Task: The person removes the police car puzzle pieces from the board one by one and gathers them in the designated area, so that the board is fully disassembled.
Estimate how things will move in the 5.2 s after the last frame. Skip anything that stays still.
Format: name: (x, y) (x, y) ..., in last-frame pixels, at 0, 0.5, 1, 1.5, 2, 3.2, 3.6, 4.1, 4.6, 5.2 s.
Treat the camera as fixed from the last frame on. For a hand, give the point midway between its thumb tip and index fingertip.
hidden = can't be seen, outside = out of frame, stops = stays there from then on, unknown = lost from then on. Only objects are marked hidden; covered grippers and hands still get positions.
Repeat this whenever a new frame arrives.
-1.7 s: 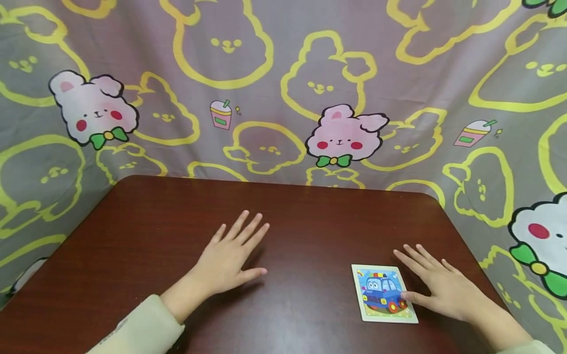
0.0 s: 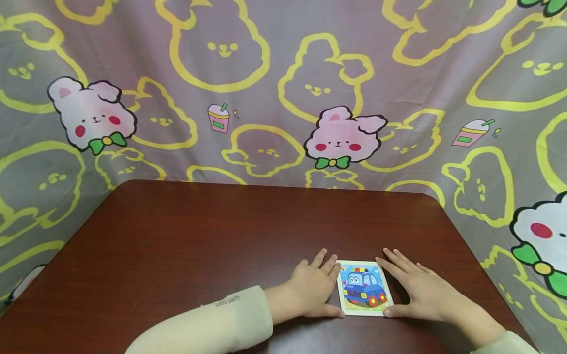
police car puzzle board: (364, 287) (349, 281) (327, 275) (308, 271) (287, 270) (273, 269) stops
light blue corner piece with yellow mark: (346, 270) (346, 270) (346, 270) (346, 270) (346, 270) (346, 270) (346, 270) (259, 249) stops
left hand: (344, 291) (328, 285) (307, 278) (286, 275) (267, 273) (251, 266) stops
right hand: (377, 284) (363, 278) (341, 272) (322, 269) (305, 268) (270, 253) (266, 257) stops

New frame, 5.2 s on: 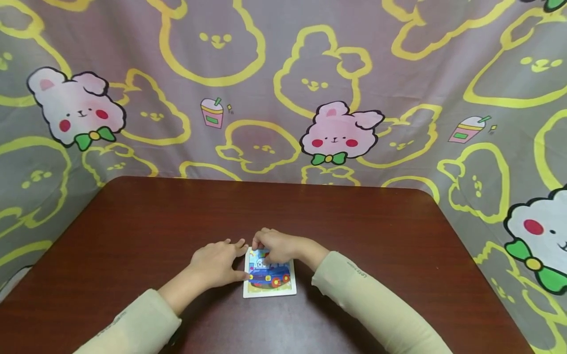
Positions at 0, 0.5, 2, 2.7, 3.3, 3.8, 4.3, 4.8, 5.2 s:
light blue corner piece with yellow mark: (257, 255) (256, 255) (283, 248) (313, 240) (315, 241) (316, 243) hidden hidden hidden
right hand: (258, 259) (259, 254) (281, 243) (312, 237) (317, 236) (310, 237) (274, 252) (263, 260) (263, 262)

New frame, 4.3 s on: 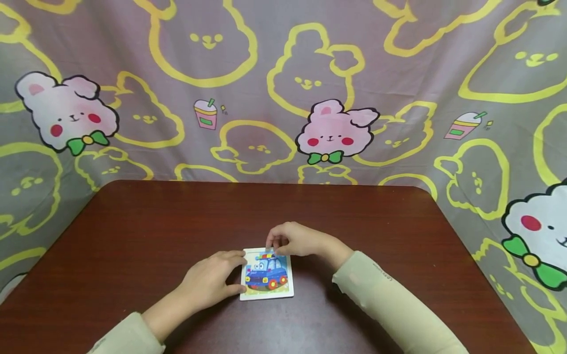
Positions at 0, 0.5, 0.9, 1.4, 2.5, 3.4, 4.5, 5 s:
puzzle piece with red siren lights: (267, 257) (267, 257) (265, 257) (265, 256) (265, 255) (275, 253) (323, 240) (333, 242)
right hand: (271, 253) (260, 262) (259, 264) (259, 263) (262, 256) (273, 253) (321, 238) (331, 240)

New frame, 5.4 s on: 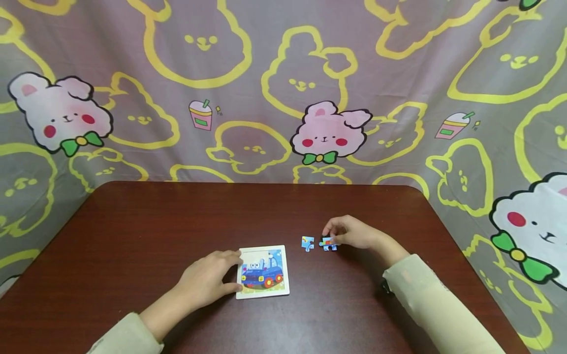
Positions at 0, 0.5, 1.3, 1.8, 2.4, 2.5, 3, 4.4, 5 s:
blue sky corner puzzle piece: (276, 256) (276, 256) (276, 255) (276, 255) (276, 254) (277, 254) (276, 254) (284, 254) (300, 251)
right hand: (328, 239) (323, 238) (273, 258) (272, 265) (272, 263) (272, 263) (271, 261) (279, 254) (296, 248)

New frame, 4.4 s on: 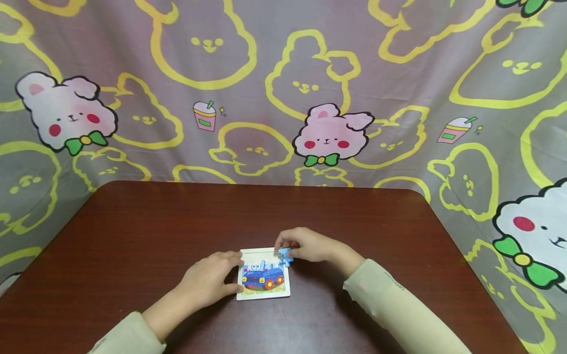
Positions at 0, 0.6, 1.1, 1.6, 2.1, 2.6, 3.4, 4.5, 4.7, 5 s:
blue sky corner puzzle piece: (285, 256) (302, 252) (315, 248) (331, 246) (345, 244) (351, 245) stops
right hand: (281, 255) (297, 249) (312, 245) (327, 242) (340, 240) (347, 242) (347, 238) (263, 258) (258, 263) (256, 269)

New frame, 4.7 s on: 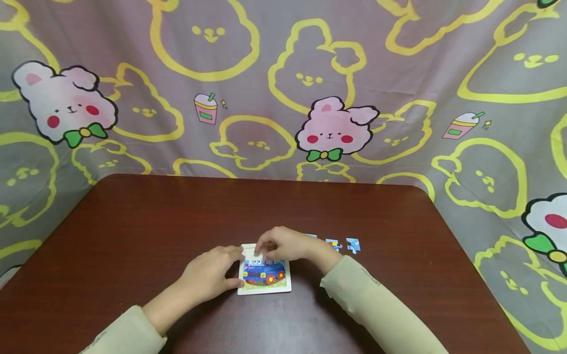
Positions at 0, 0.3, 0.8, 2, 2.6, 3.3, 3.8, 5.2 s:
puzzle piece with car eye and hood: (251, 266) (251, 266) (251, 266) (252, 264) (251, 265) (258, 265) (270, 262) (310, 254)
right hand: (259, 259) (257, 265) (258, 266) (256, 265) (255, 265) (262, 263) (274, 260) (315, 253)

